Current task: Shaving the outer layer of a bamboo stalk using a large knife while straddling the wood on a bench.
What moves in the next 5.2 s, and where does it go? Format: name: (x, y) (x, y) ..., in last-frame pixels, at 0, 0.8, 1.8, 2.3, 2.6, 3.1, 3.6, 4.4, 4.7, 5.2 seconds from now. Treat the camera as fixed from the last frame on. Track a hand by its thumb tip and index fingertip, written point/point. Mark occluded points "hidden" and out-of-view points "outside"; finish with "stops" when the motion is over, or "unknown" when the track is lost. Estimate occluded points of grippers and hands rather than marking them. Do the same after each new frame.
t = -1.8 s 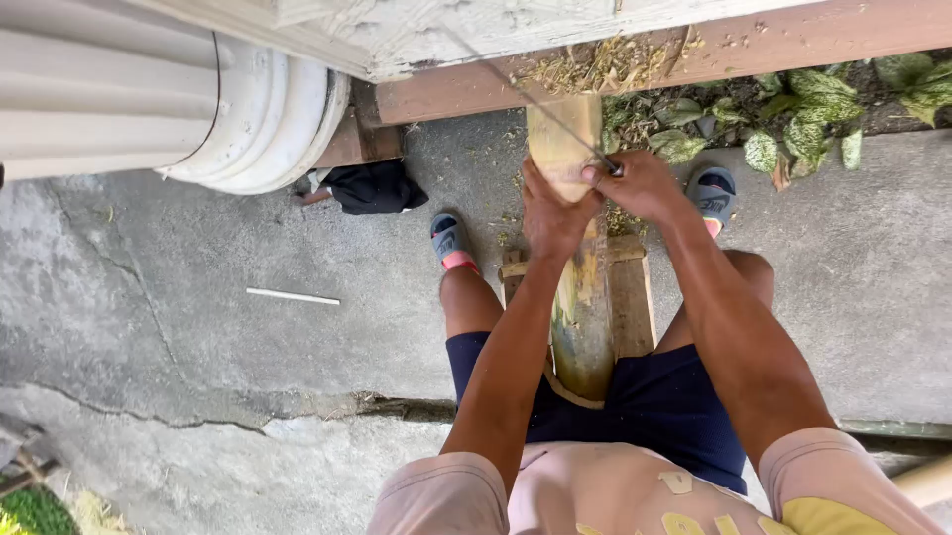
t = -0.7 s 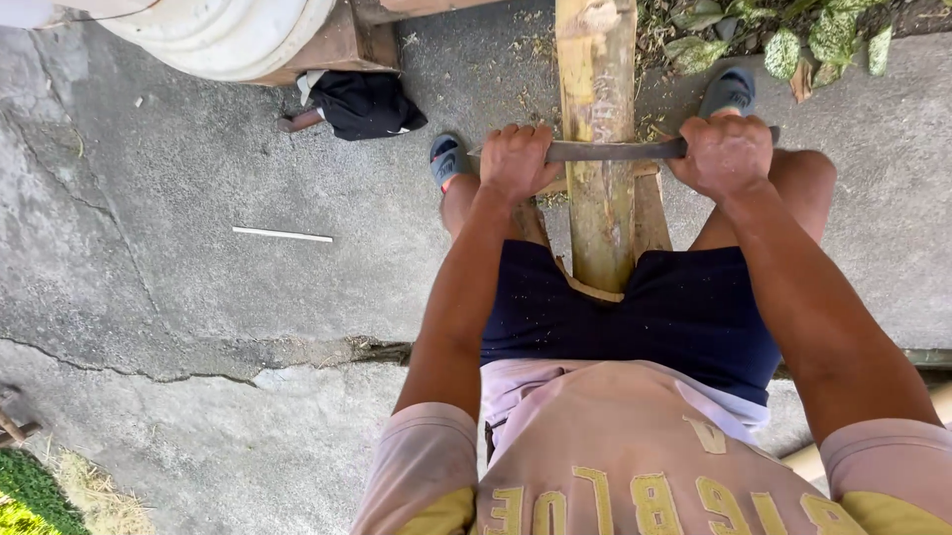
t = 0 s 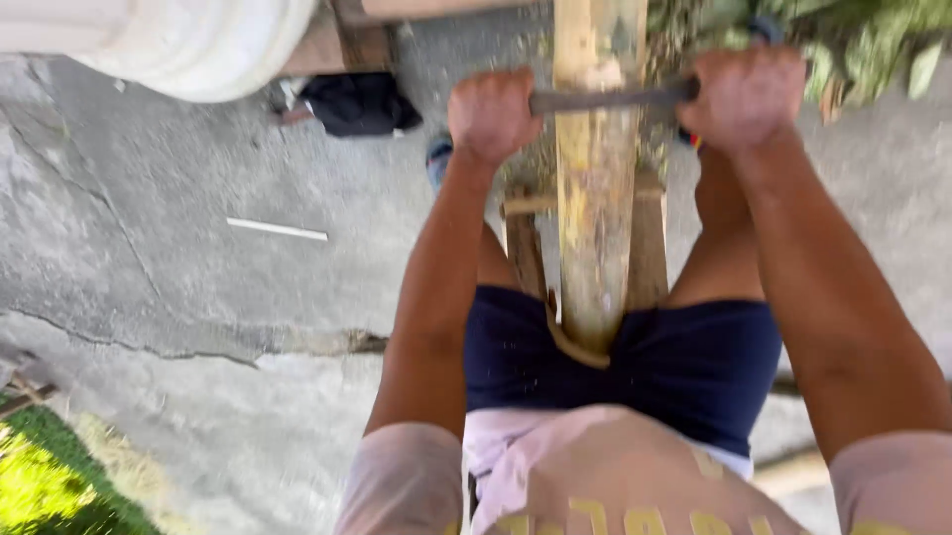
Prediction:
large machete knife: (617, 98) (597, 87) (586, 61) (587, 51) (583, 109) (595, 86) (599, 55) (594, 88) (593, 124) (622, 71)
thick bamboo stalk: (597, 171) (594, 148) (596, 138) (591, 135) (590, 141) (593, 136) (594, 133) (590, 141) (590, 147) (593, 133)
left hand: (533, 100)/(520, 94) (652, 230)/(634, 206) (650, 211)/(630, 203) (643, 210)/(630, 197) (642, 212)/(629, 198) (644, 214)/(633, 199) (646, 215)/(634, 203) (642, 217)/(632, 205) (640, 218)/(627, 206) (645, 222)/(638, 201)
right hand: (698, 89)/(703, 85) (658, 129)/(678, 112) (657, 111)/(684, 102) (664, 115)/(686, 102) (654, 136)/(671, 118) (661, 118)/(672, 101) (675, 105)/(691, 92) (662, 109)/(673, 100) (663, 126)/(668, 116) (683, 105)/(690, 86)

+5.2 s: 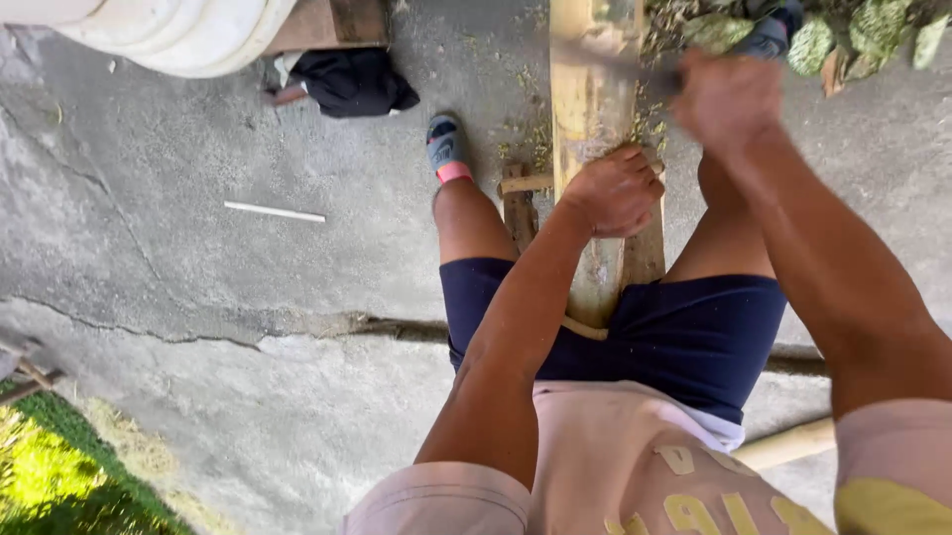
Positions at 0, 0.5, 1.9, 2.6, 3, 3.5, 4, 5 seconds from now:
large machete knife: (622, 65) (619, 50) (590, 97) (669, 26) (585, 130) (672, 17) (598, 60) (592, 117)
right hand: (683, 99)/(690, 80) (689, 78)/(712, 75) (662, 122)/(673, 102) (703, 67)/(723, 66) (676, 122)/(684, 113) (702, 67)/(718, 67) (681, 92)/(700, 96) (663, 120)/(666, 106)

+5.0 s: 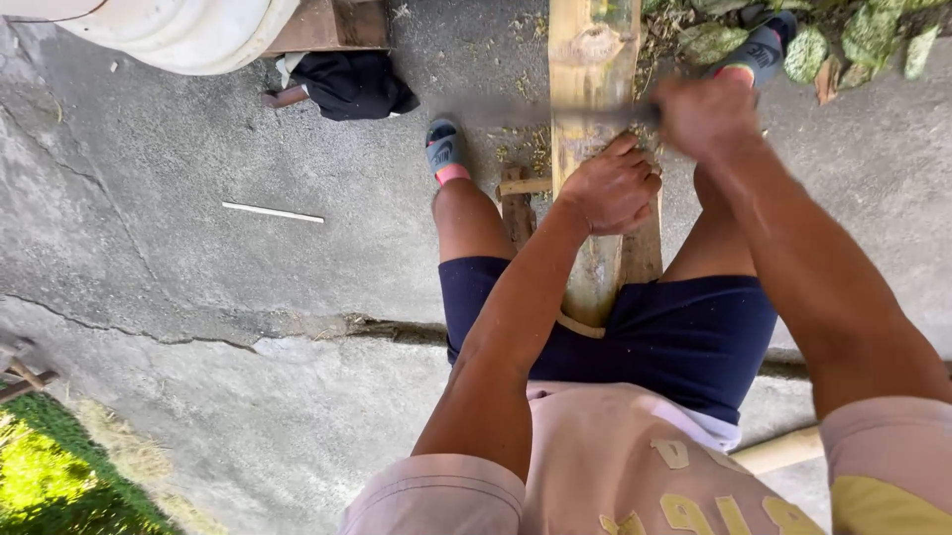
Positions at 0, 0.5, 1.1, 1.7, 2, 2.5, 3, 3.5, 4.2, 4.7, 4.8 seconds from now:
large machete knife: (592, 114) (587, 108) (608, 60) (615, 155) (614, 110) (615, 155) (613, 140) (615, 115) (612, 149) (617, 137) (616, 88)
left hand: (644, 206)/(630, 192) (645, 207)/(631, 196) (645, 199)/(640, 183) (540, 173)/(519, 163) (529, 126)/(516, 129) (548, 168)/(520, 158) (528, 136)/(512, 141) (524, 123)/(517, 116) (536, 140)/(518, 136) (524, 139)/(519, 137) (528, 96)/(516, 106)
right hand: (664, 118)/(667, 104) (660, 116)/(664, 101) (662, 105)/(696, 100) (665, 135)/(703, 155) (678, 105)/(696, 99) (684, 145)/(704, 146) (682, 110)/(706, 126) (692, 98)/(701, 110) (684, 118)/(703, 135) (689, 116)/(716, 133) (684, 82)/(713, 94)

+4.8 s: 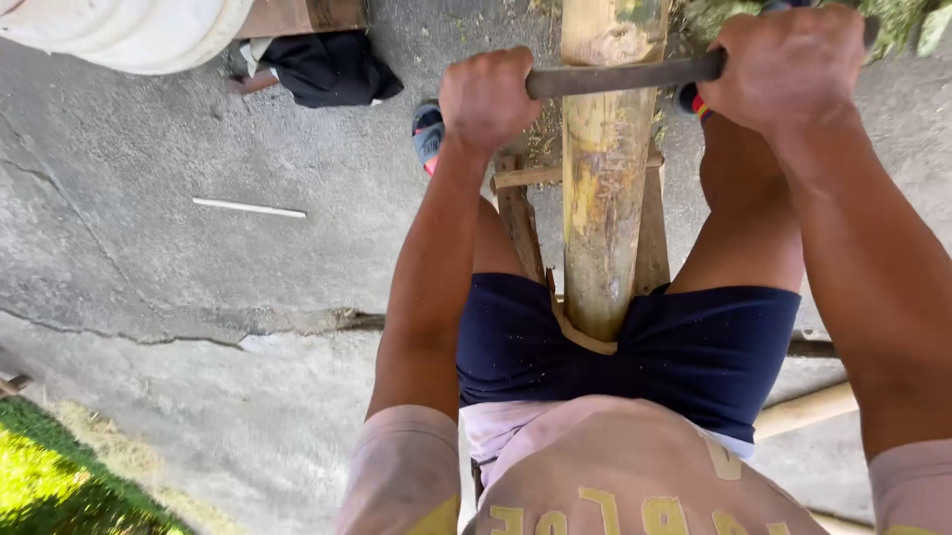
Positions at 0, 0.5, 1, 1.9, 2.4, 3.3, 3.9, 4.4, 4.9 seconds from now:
large machete knife: (632, 76) (643, 130) (643, 123) (626, 158) (628, 163) (635, 140) (637, 135) (635, 164) (636, 177)
left hand: (531, 84)/(518, 96) (539, 132)/(532, 134) (539, 115)/(531, 119) (547, 139)/(521, 145) (548, 155)/(521, 161) (535, 127)/(525, 132) (536, 126)/(528, 127) (553, 140)/(524, 155) (540, 169)/(529, 164)
right hand: (710, 69)/(744, 84) (723, 114)/(759, 128) (717, 106)/(768, 133) (694, 135)/(706, 147) (700, 138)/(717, 147) (724, 105)/(750, 137) (724, 100)/(742, 129) (708, 128)/(730, 147) (712, 154)/(733, 166)

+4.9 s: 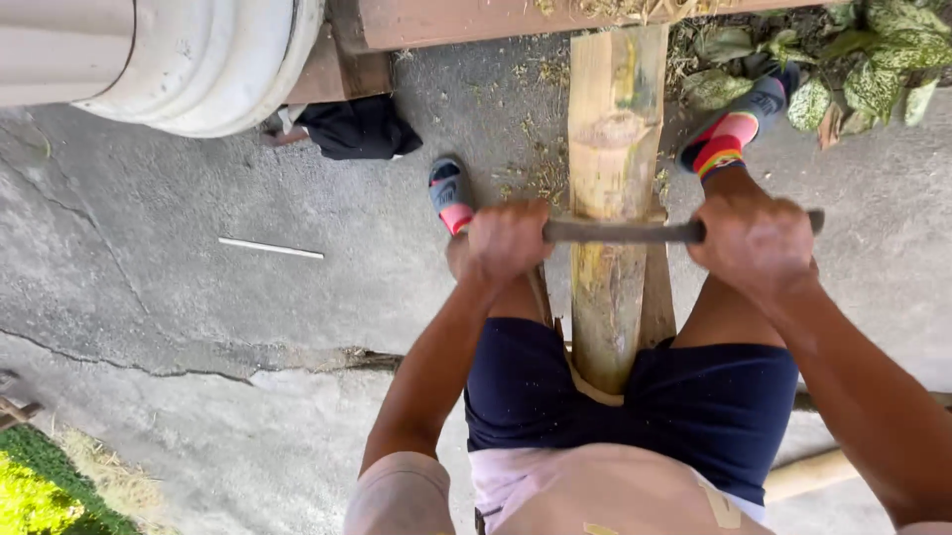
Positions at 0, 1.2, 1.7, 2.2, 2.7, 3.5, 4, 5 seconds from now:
large machete knife: (632, 233) (634, 161) (636, 87) (634, 102) (641, 136) (634, 54) (630, 102) (623, 125)
left hand: (543, 223)/(533, 217) (531, 144)/(524, 160) (528, 111)/(521, 108) (528, 92)/(525, 94) (544, 110)/(526, 132) (525, 78)/(521, 71) (533, 101)/(527, 93) (533, 112)/(527, 108)
right hand: (703, 216)/(722, 226) (713, 140)/(747, 169) (712, 98)/(752, 112) (709, 95)/(745, 89) (708, 114)/(753, 130) (705, 92)/(731, 75) (713, 92)/(739, 94) (697, 112)/(712, 123)

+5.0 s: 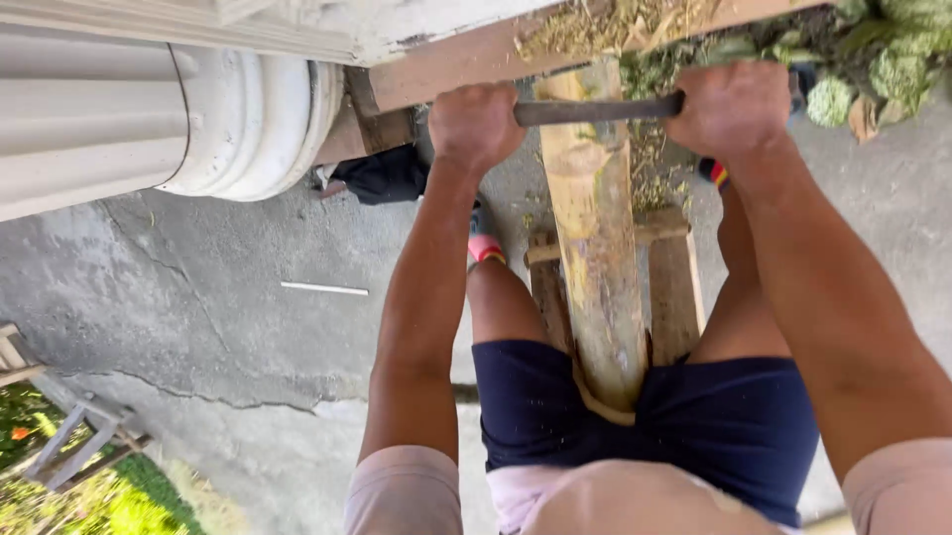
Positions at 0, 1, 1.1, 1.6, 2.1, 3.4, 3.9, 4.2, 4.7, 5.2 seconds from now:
large machete knife: (605, 110) (594, 53) (590, 44) (607, 76) (608, 58) (600, 54) (614, 129) (608, 89) (610, 103) (594, 83)
left hand: (513, 107)/(507, 104) (532, 76)/(482, 71) (535, 60)/(475, 53) (553, 88)/(510, 78) (557, 61)/(512, 36) (554, 55)/(528, 16) (578, 130)/(530, 113) (571, 99)/(528, 78) (567, 110)/(526, 97) (541, 96)/(500, 85)
right hand: (683, 89)/(700, 98) (631, 61)/(681, 72) (630, 60)/(683, 71) (649, 84)/(697, 101) (650, 83)/(690, 109) (646, 84)/(681, 100) (651, 149)/(689, 161) (655, 108)/(687, 127) (646, 121)/(696, 136) (639, 104)/(688, 100)

